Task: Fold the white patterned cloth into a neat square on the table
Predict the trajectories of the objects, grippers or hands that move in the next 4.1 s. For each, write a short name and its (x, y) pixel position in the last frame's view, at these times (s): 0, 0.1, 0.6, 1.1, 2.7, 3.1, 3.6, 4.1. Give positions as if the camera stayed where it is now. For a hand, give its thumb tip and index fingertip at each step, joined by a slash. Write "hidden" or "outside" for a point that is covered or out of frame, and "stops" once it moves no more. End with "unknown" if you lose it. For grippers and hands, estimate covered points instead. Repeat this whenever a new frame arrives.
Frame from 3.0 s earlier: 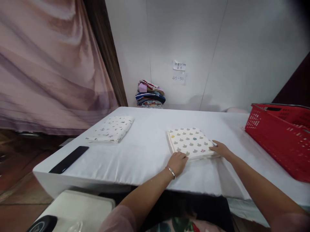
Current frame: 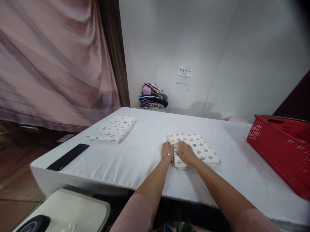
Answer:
left hand: (173, 145)/(170, 143) (172, 144)/(169, 143) (173, 138)/(170, 137) unknown
right hand: (178, 150)/(177, 143) (176, 152)/(175, 146) (174, 152)/(173, 145) (200, 142)/(202, 139) (173, 138)/(171, 134) (171, 138)/(169, 134) (173, 138)/(173, 133) (204, 148)/(207, 145)

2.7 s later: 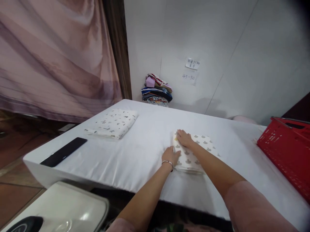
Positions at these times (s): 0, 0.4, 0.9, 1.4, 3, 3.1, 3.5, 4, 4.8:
folded white cloth with grey mouse-head print: (195, 151) (195, 150) (196, 152) (195, 151) (197, 151) (196, 151) (204, 150) (187, 133) (173, 141)
left hand: (179, 151)/(175, 149) (177, 151)/(175, 150) (176, 151)/(175, 151) (176, 149)/(176, 150) (198, 168)/(205, 155) (195, 164)/(202, 151) (204, 152)/(209, 140) unknown
right hand: (177, 137)/(176, 132) (175, 136)/(173, 132) (177, 136)/(177, 131) (211, 150)/(214, 147) (219, 148)/(217, 148) (222, 148)/(217, 148) (220, 158)/(217, 151) (219, 139)/(221, 128) (189, 155)/(185, 153)

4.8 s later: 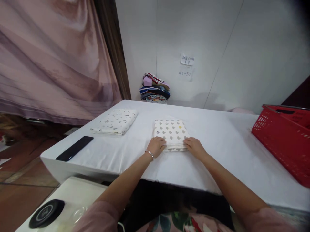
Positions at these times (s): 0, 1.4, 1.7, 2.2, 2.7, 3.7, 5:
left hand: (166, 145)/(167, 145) (169, 145)/(167, 146) (169, 145)/(168, 146) (170, 149)/(169, 148) (170, 147)/(170, 147) (172, 149)/(172, 148) (174, 146)/(173, 147)

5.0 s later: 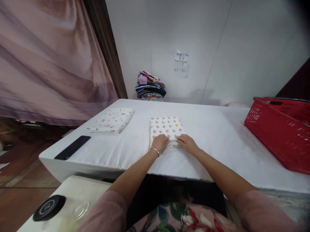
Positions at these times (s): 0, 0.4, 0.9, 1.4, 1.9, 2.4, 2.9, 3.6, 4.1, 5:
left hand: (168, 140)/(169, 141) (169, 142)/(172, 142) (169, 142)/(171, 143) (169, 145)/(170, 146) (169, 145)/(170, 146) (161, 145)/(162, 145) (160, 147)/(161, 146) (165, 140)/(164, 135) (164, 141)/(163, 135) (164, 132)/(160, 126)
right hand: (179, 140)/(176, 141) (180, 142)/(177, 143) (179, 142)/(177, 143) (180, 145)/(177, 145) (179, 144)/(175, 143) (180, 145)/(175, 143) (180, 146)/(175, 144) (179, 148)/(174, 144) (168, 128)/(167, 124) (170, 130)/(173, 124)

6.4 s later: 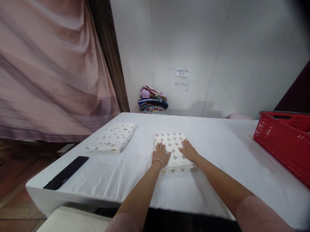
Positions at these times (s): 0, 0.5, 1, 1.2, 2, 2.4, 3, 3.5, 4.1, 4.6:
folded white cloth with grey mouse-head print: (173, 150) (174, 150) (184, 153) (183, 155) (185, 154) (184, 153) (185, 153) (186, 153) (183, 154) (182, 153)
left hand: (170, 152)/(165, 145) (165, 152)/(158, 145) (178, 168)/(168, 156) (182, 172)/(171, 157) (160, 147)/(158, 140) (157, 145)/(159, 142) (158, 145)/(159, 142) (157, 146)/(157, 141) (170, 153)/(170, 147) (189, 169)/(187, 159)
right hand: (180, 148)/(182, 142) (190, 155)/(193, 147) (203, 150)/(206, 143) (199, 152)/(197, 144) (185, 166)/(184, 157) (186, 167)/(184, 158) (176, 175)/(174, 161) unknown

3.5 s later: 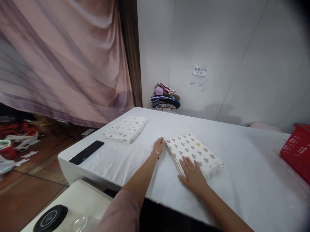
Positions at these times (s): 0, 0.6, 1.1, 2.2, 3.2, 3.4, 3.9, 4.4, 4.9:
left hand: (164, 143)/(164, 138) (177, 153)/(177, 147) (194, 172)/(194, 162) unknown

